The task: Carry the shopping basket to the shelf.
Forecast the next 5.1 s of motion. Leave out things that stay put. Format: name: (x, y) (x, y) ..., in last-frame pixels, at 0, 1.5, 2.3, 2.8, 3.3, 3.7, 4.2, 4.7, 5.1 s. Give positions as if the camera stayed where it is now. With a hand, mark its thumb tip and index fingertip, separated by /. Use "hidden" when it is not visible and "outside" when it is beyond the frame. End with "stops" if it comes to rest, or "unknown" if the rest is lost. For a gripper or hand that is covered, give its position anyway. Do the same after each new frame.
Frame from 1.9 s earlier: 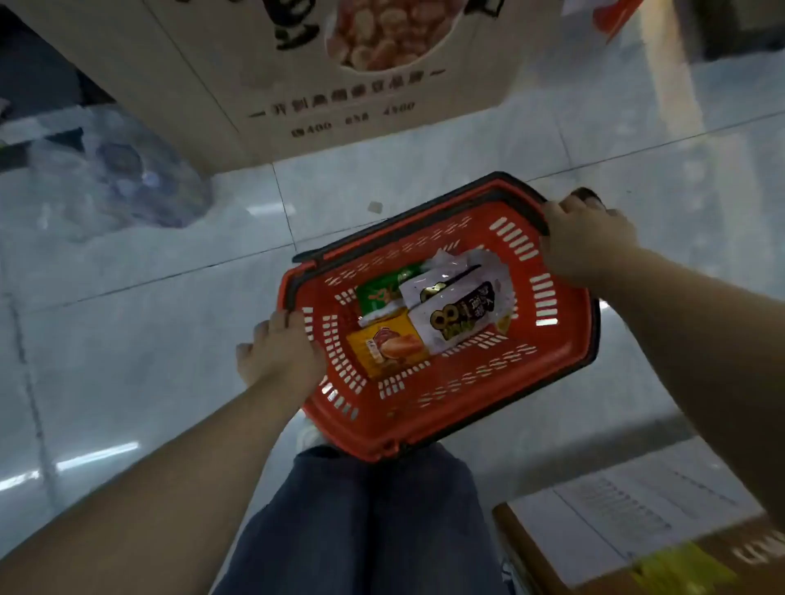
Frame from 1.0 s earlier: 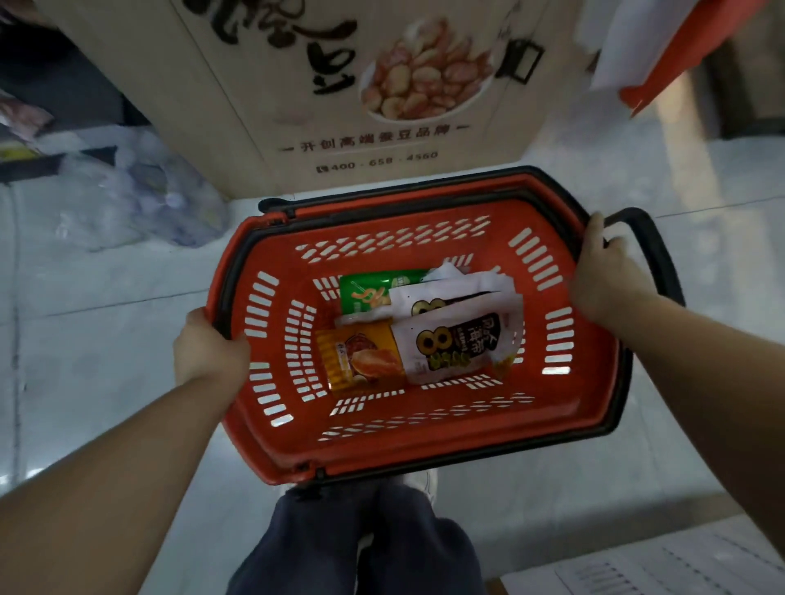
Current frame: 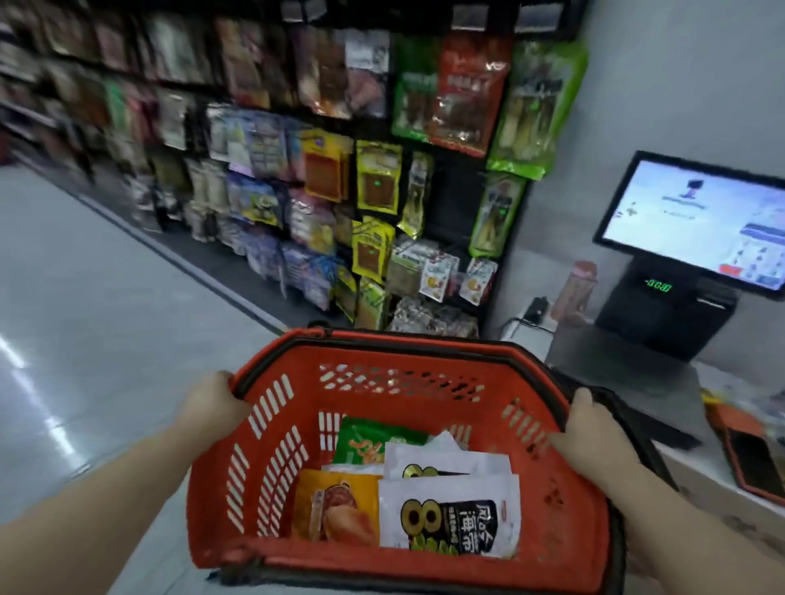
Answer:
red shopping basket: (407, 466) outside outside outside outside outside outside outside (12, 156)
white seaweed snack bag: (449, 518) (35, 206) outside outside outside outside outside outside (13, 167)
white seaweed snack bag: (444, 464) (13, 188) outside outside outside outside outside outside (19, 158)
yellow snack bag: (337, 509) outside outside outside outside outside outside outside outside
left hand: (251, 406)/(242, 396) outside outside outside outside outside outside outside (17, 153)/(17, 154)
right hand: (543, 434)/(574, 413) (70, 160)/(83, 146) outside outside outside outside outside (6, 123)/(17, 122) (36, 165)/(45, 165)

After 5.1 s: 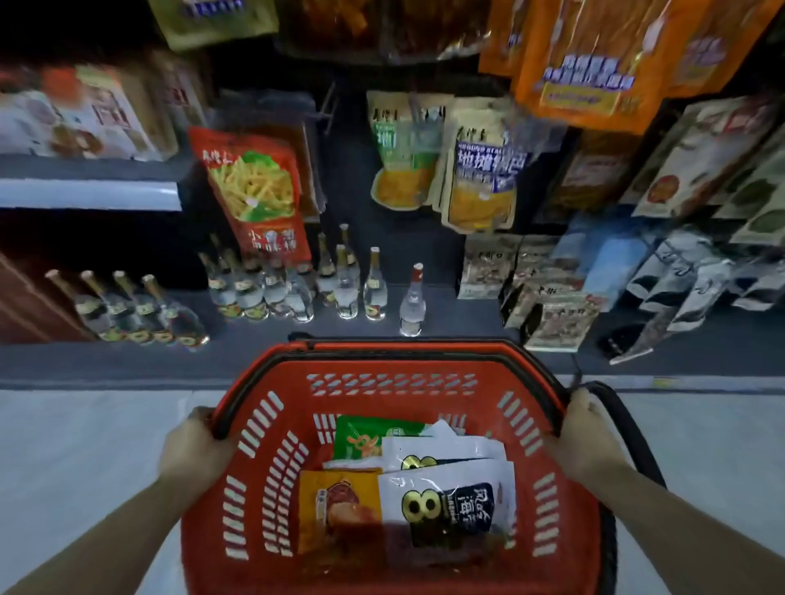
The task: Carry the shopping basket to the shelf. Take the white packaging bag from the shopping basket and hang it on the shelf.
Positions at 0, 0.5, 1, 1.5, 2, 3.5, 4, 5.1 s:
red shopping basket: (399, 472) (390, 461) (385, 450) stops
white seaweed snack bag: (446, 509) (421, 479) (423, 473) (426, 471) (383, 417) hidden hidden hidden
white seaweed snack bag: (439, 453) (418, 448) (418, 437) stops
yellow snack bag: (341, 515) (355, 477) (358, 469) stops
left hand: (243, 426)/(228, 425) (289, 421)/(274, 416) (381, 450)/(394, 440) (417, 467)/(419, 449) (370, 428)/(370, 416) unknown
right hand: (540, 428)/(567, 401) (485, 421)/(506, 409) (463, 438)/(453, 411) (456, 460)/(452, 440) (409, 432)/(433, 416) unknown

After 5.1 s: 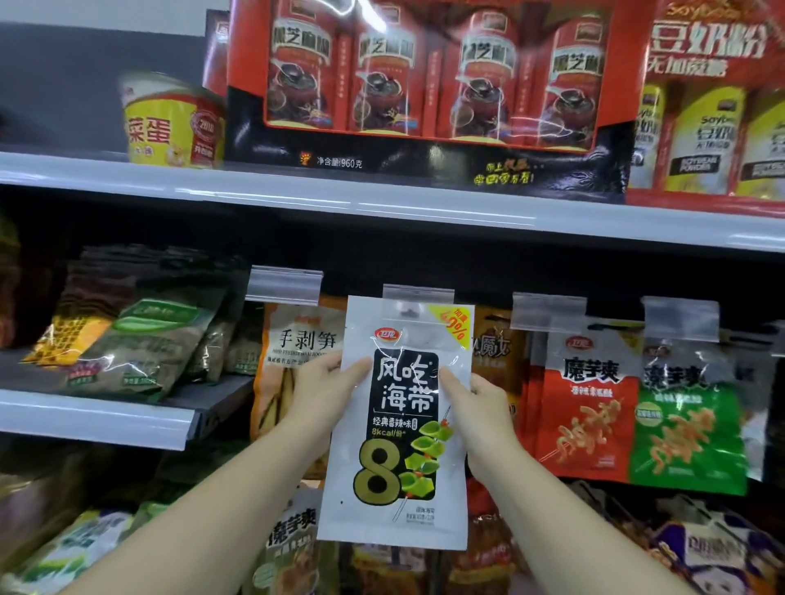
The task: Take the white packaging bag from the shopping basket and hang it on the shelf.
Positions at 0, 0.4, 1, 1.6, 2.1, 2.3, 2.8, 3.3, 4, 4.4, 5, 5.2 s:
white seaweed snack bag: (401, 421) (403, 421) (398, 406) (405, 400) (394, 353) stops
left hand: (367, 357)/(376, 355) (370, 358)/(377, 357) (373, 344)/(369, 356) (375, 389)/(369, 334) (387, 549)/(386, 498) outside outside outside outside outside outside outside
right hand: (441, 371)/(430, 383) (435, 369)/(427, 385) (427, 359)/(434, 375) (432, 386)/(449, 355) (472, 543)/(480, 497) outside outside outside outside outside outside outside

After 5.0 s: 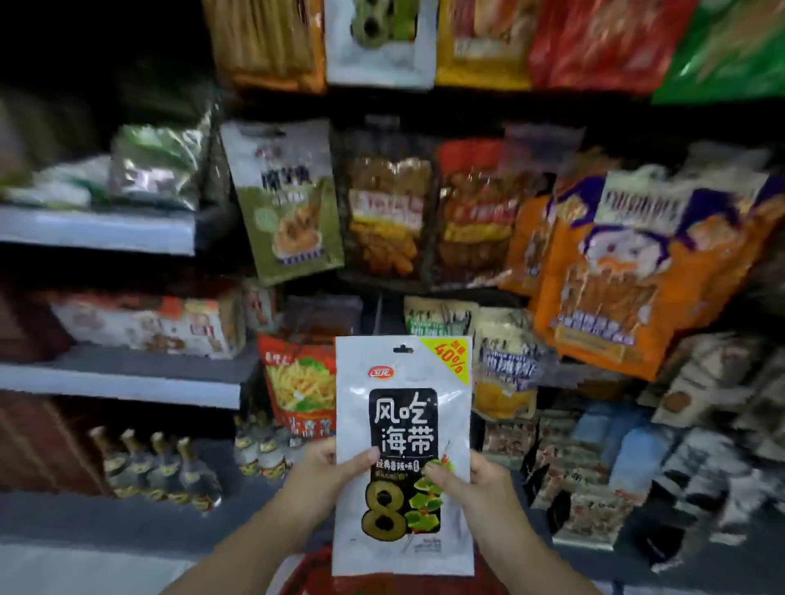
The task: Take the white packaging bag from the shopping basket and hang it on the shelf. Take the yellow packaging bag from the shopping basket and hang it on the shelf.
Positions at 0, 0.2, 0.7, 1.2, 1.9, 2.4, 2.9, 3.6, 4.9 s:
white seaweed snack bag: (404, 455) (431, 270) outside outside outside outside outside outside outside
left hand: (382, 460)/(387, 454) (400, 289)/(403, 292) outside outside outside outside outside (344, 66)/(311, 89) outside
right hand: (427, 480)/(424, 464) (456, 315)/(452, 301) outside outside outside outside outside (443, 76)/(462, 68) outside

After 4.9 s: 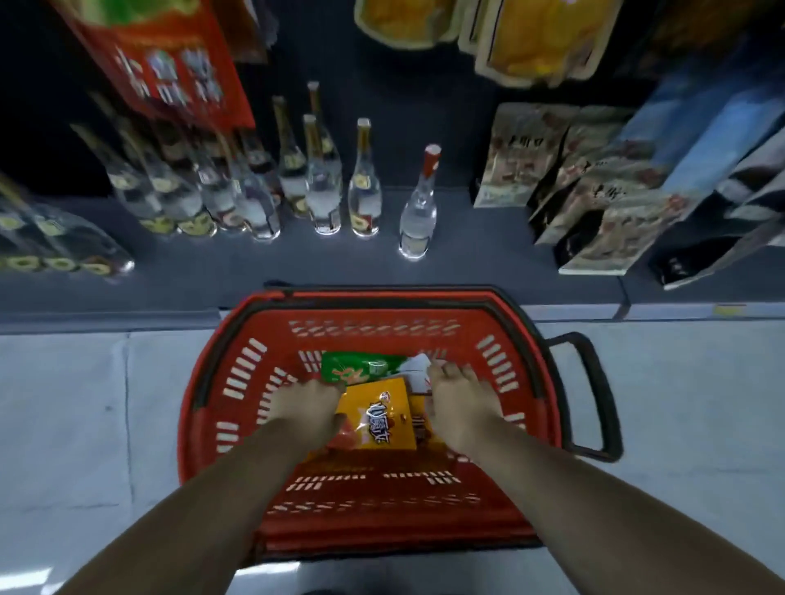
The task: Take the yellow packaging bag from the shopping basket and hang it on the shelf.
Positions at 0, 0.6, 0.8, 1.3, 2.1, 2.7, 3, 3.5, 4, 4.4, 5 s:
yellow snack bag: (368, 417) (364, 423) (362, 413) (374, 370) (391, 313) hidden hidden hidden hidden hidden hidden
left hand: (349, 411)/(351, 385) (356, 411)/(369, 374) (353, 396)/(349, 391) (352, 375)/(357, 364) (370, 355)/(372, 352) unknown
right hand: (431, 402)/(429, 365) (424, 414)/(417, 390) (434, 410)/(427, 395) (382, 410)/(382, 394) (419, 340)/(417, 331) unknown

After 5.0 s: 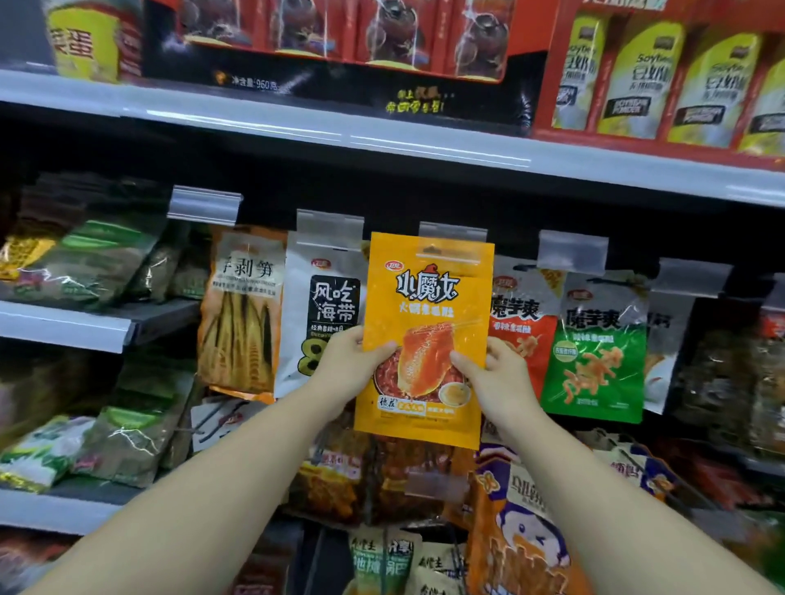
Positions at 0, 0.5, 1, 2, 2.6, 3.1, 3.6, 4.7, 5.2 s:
yellow snack bag: (424, 340) (422, 345) (419, 336) (417, 318) (417, 318) hidden hidden hidden hidden
left hand: (396, 335)/(398, 334) (402, 336)/(406, 335) (402, 330)/(400, 340) (392, 379)/(379, 348) (376, 537)/(369, 513) outside outside outside outside
right hand: (454, 348)/(455, 343) (453, 348)/(455, 345) (446, 337)/(448, 335) (463, 379)/(476, 364) (453, 538)/(462, 514) outside outside outside outside

